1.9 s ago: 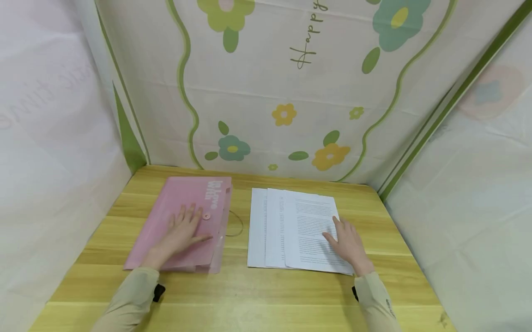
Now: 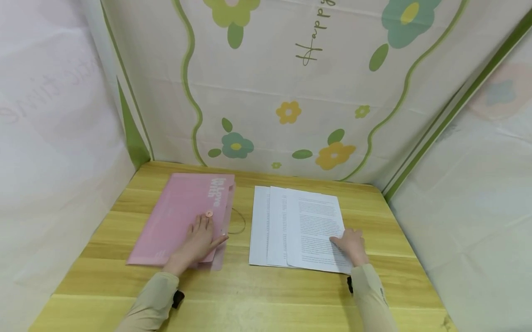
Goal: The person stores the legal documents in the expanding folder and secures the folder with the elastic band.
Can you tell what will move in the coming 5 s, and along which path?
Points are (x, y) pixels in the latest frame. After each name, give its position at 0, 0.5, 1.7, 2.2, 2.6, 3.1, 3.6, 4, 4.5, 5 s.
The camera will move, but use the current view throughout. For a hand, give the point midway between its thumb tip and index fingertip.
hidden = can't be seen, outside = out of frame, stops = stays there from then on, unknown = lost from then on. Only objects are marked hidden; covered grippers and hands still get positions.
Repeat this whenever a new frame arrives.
white printed document: (318, 230) (318, 228) (317, 228) (318, 228) (318, 226) (318, 223) (314, 221) (309, 220) (301, 218) (289, 216)
left hand: (216, 228) (215, 230) (213, 228) (212, 227) (213, 231) (213, 229) (212, 225) (208, 215) (207, 216) (203, 215)
right hand: (341, 241) (341, 242) (346, 236) (350, 231) (350, 230) (350, 234) (345, 233) (340, 231) (331, 228) (319, 226)

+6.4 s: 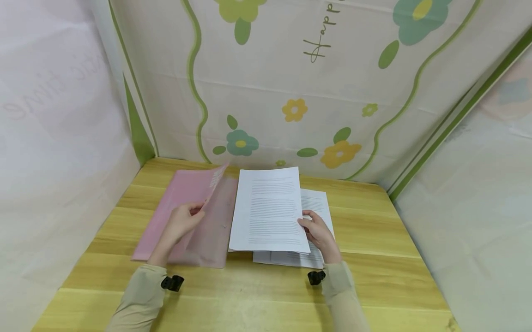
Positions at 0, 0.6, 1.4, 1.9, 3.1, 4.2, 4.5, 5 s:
white printed document: (269, 209) (259, 208) (247, 210) (242, 211) (238, 210) (234, 216) (233, 214) (231, 210)
right hand: (299, 218) (289, 217) (277, 217) (272, 216) (268, 215) (263, 219) (263, 217) (263, 213)

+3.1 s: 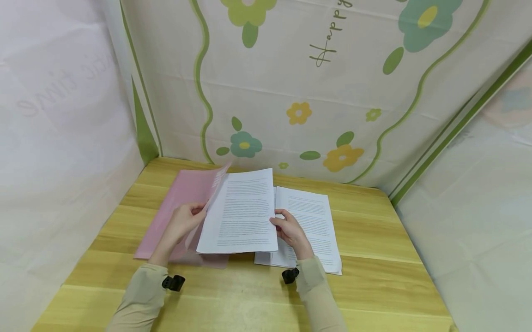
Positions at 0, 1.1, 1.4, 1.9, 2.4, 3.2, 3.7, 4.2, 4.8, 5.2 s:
white printed document: (241, 211) (237, 217) (236, 215) (235, 211) (232, 210) (229, 211) (227, 210) stops
right hand: (270, 217) (265, 220) (266, 218) (265, 215) (262, 213) (257, 213) (254, 213) (248, 213) stops

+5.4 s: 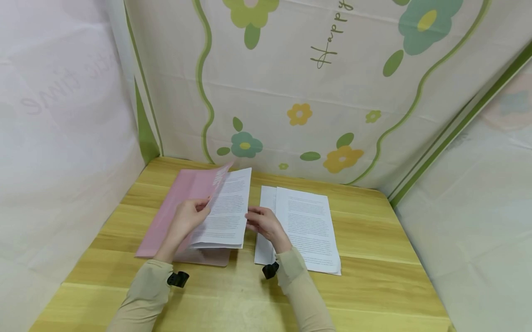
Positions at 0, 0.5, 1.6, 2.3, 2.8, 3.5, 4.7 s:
right hand: (243, 213) (241, 216) (231, 216) (231, 214) (229, 214) (230, 216) (234, 216)

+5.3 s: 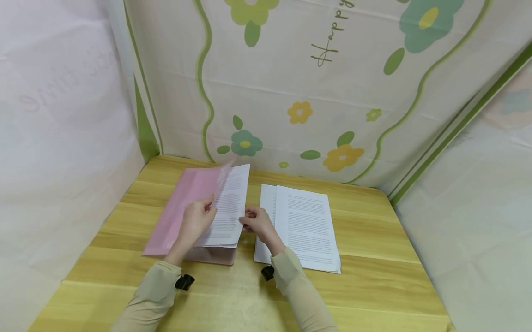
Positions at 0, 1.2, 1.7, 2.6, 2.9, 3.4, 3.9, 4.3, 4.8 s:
right hand: (238, 219) (237, 215) (235, 214) (227, 215) (232, 214) (250, 217) (272, 218) (287, 221) (303, 225)

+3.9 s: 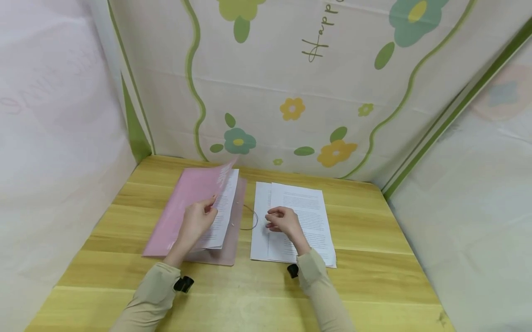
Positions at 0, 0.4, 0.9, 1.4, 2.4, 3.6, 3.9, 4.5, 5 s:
right hand: (267, 216) (282, 218) (298, 222) (313, 225) (322, 230) (326, 229) (330, 225) stops

